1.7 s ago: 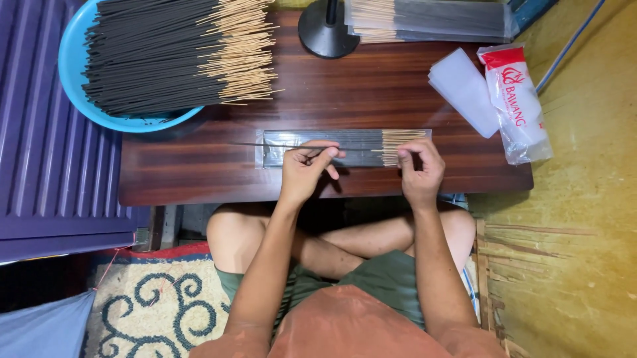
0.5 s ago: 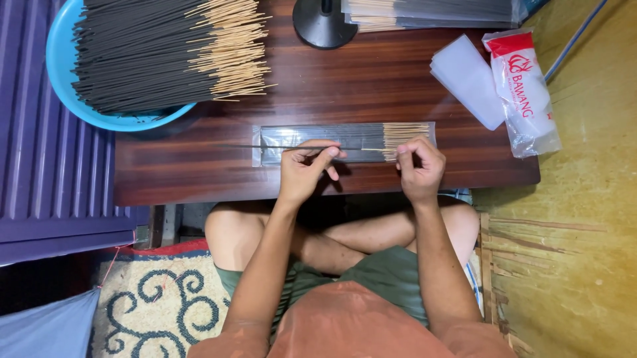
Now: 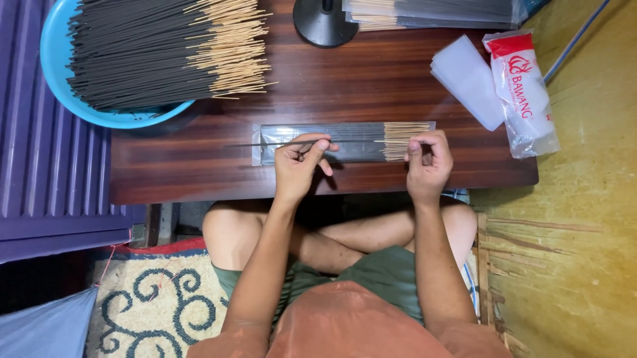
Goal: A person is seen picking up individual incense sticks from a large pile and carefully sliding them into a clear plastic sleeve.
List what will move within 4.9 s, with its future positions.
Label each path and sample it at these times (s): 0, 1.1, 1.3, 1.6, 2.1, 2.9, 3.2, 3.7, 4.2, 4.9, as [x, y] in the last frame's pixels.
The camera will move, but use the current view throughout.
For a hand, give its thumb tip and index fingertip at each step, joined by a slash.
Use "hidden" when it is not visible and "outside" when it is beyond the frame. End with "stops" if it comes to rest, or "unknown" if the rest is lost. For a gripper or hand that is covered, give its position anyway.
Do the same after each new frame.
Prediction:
single black incense stick: [323, 142] [340, 148] [356, 141] [348, 143] [343, 146] [331, 148] [330, 148] [345, 144] [347, 143] [356, 141]
left hand: [326, 142]/[329, 137] [339, 149]/[341, 144] [322, 141]/[326, 136] [323, 143]/[327, 138] [328, 146]/[331, 143] [332, 148]/[335, 144] [332, 147]/[335, 143] [321, 143]/[325, 139] stops
right hand: [414, 138]/[407, 141] [430, 144]/[425, 156] [453, 140]/[441, 151] [442, 143]/[433, 155] [436, 141]/[429, 151] [416, 148]/[419, 150] [416, 146]/[418, 146] [440, 140]/[433, 145] [445, 143]/[433, 153] [458, 140]/[443, 149]

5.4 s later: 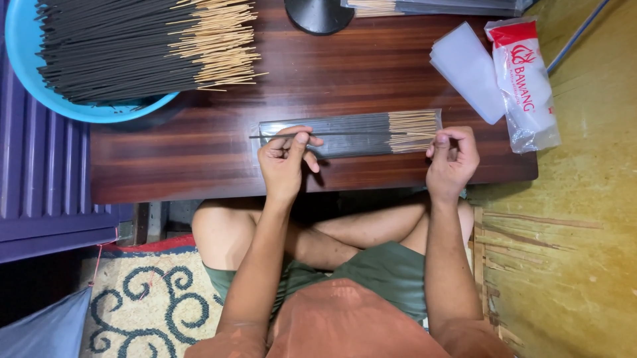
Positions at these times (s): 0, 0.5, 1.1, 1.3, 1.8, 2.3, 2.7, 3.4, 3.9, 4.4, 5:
single black incense stick: [346, 133] [347, 135] [367, 130] [367, 132] [357, 134] [345, 135] [319, 140] [311, 145] [307, 144] [295, 134] [308, 153]
left hand: [302, 133]/[308, 130] [305, 133]/[311, 131] [285, 129]/[295, 126] [285, 131]/[295, 128] [272, 132]/[285, 128] [284, 132]/[294, 128] [319, 139]/[325, 137] [337, 150]/[340, 146] [332, 144]/[334, 141] [323, 135]/[325, 133] [339, 157]/[342, 150]
right hand: [446, 129]/[438, 133] [446, 130]/[439, 131] [473, 133]/[465, 130] [473, 134]/[463, 133] [461, 132]/[442, 149] [443, 137]/[434, 139] [412, 143]/[414, 144] [398, 153]/[402, 156] [399, 146]/[399, 151] [391, 158]/[392, 160] [416, 148]/[418, 147]

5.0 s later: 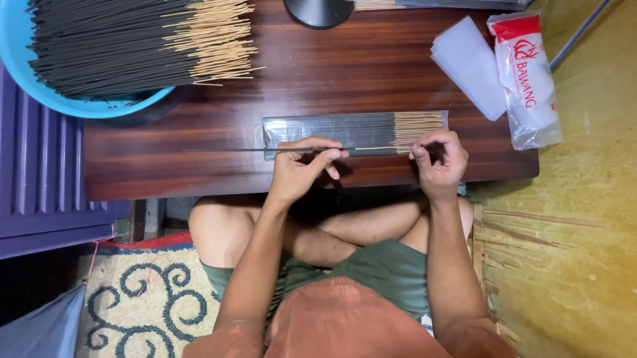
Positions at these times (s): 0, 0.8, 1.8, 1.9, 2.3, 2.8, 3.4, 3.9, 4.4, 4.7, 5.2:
single black incense stick: [307, 149] [312, 142] [322, 136] [344, 128] [350, 127] [349, 128] [360, 121] [363, 125] [365, 123] [366, 122] [354, 122]
left hand: [338, 153]/[341, 146] [353, 147]/[357, 139] [343, 138]/[345, 130] [326, 130]/[330, 123] [325, 130]/[327, 124] [325, 131]/[327, 126] [305, 120]/[312, 117] [303, 122]/[309, 119] [283, 121]/[293, 119] [273, 122]/[284, 117] [279, 119]/[291, 117]
right hand: [415, 145]/[417, 144] [403, 140]/[404, 141] [421, 132]/[418, 133] [453, 125]/[445, 126] [463, 127]/[456, 125] [461, 128]/[453, 125] [476, 127]/[467, 122] [478, 130]/[468, 126] [477, 127]/[466, 124] [485, 129]/[475, 123] [472, 124]/[456, 127]

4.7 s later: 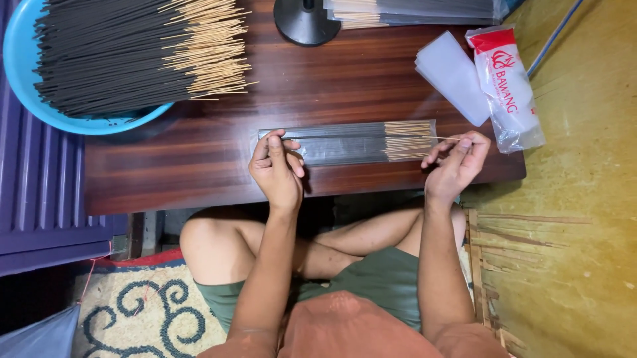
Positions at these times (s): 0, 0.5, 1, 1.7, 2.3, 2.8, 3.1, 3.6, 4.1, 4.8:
single black incense stick: [360, 136] [348, 136] [322, 141] [313, 149] [321, 145] [297, 151] [330, 142] [344, 146] [479, 182] [484, 198]
clear plastic sleeve of incense sticks: [345, 144] [345, 144] [345, 144] [345, 144] [345, 144] [345, 144] [345, 144] [345, 144] [337, 156] [335, 153]
left hand: [271, 139]/[281, 134] [277, 136]/[288, 134] [307, 139]/[313, 137] [335, 150]/[338, 145] [326, 145]/[330, 140] [351, 157]/[352, 151] [323, 141]/[327, 137] [338, 147]/[350, 141] [329, 184]/[331, 172] [394, 160]/[391, 154]
right hand: [474, 140]/[464, 135] [461, 136]/[446, 139] [429, 136]/[421, 144] [409, 146]/[405, 154] [420, 139]/[410, 148] [385, 153]/[387, 161] [427, 136]/[417, 143] [399, 168]/[393, 160] [514, 220]/[512, 208] [530, 236]/[527, 222]

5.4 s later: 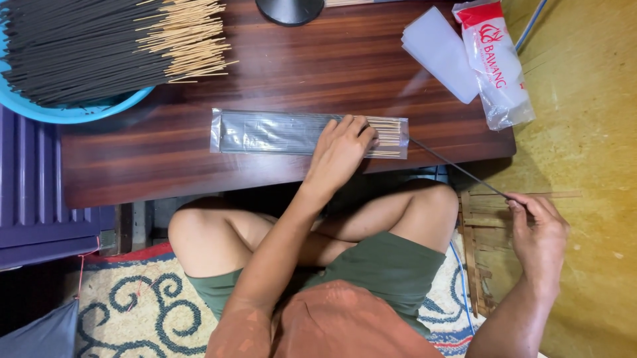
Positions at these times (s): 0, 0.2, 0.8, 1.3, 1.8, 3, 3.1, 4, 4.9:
single black incense stick: [466, 174] [463, 175] [428, 144] [383, 131] [337, 133] hidden hidden hidden hidden
left hand: [376, 141]/[369, 132] [374, 141]/[369, 131] [339, 154]/[319, 115] [347, 166]/[333, 125] stops
right hand: [513, 207]/[509, 193] [510, 206]/[506, 192] [470, 151]/[462, 143] [437, 133]/[429, 131] [417, 132]/[414, 131] [409, 131]/[411, 128] [408, 131]/[408, 128] [298, 172]/[300, 133] [359, 133]/[384, 95]

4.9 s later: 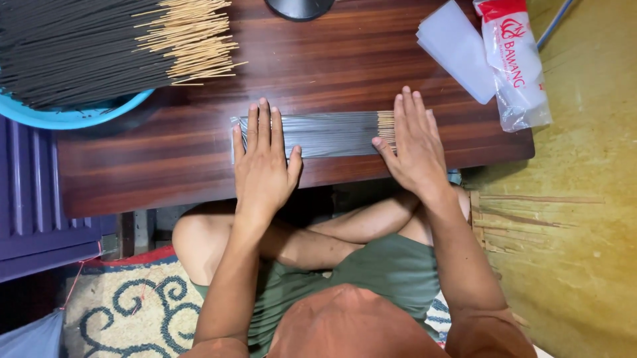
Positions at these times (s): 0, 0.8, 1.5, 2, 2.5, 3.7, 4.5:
left hand: [298, 149]/[274, 111] [367, 157]/[343, 111] [285, 150]/[265, 114] [288, 148]/[263, 112] [398, 149]/[384, 106] [286, 137]/[258, 102] [107, 24]/[111, 14]
right hand: [373, 139]/[399, 98] [388, 135]/[410, 96] [250, 168]/[255, 118] [385, 121]/[401, 86] [389, 123]/[398, 88] [335, 154]/[347, 107] [226, 19]/outside

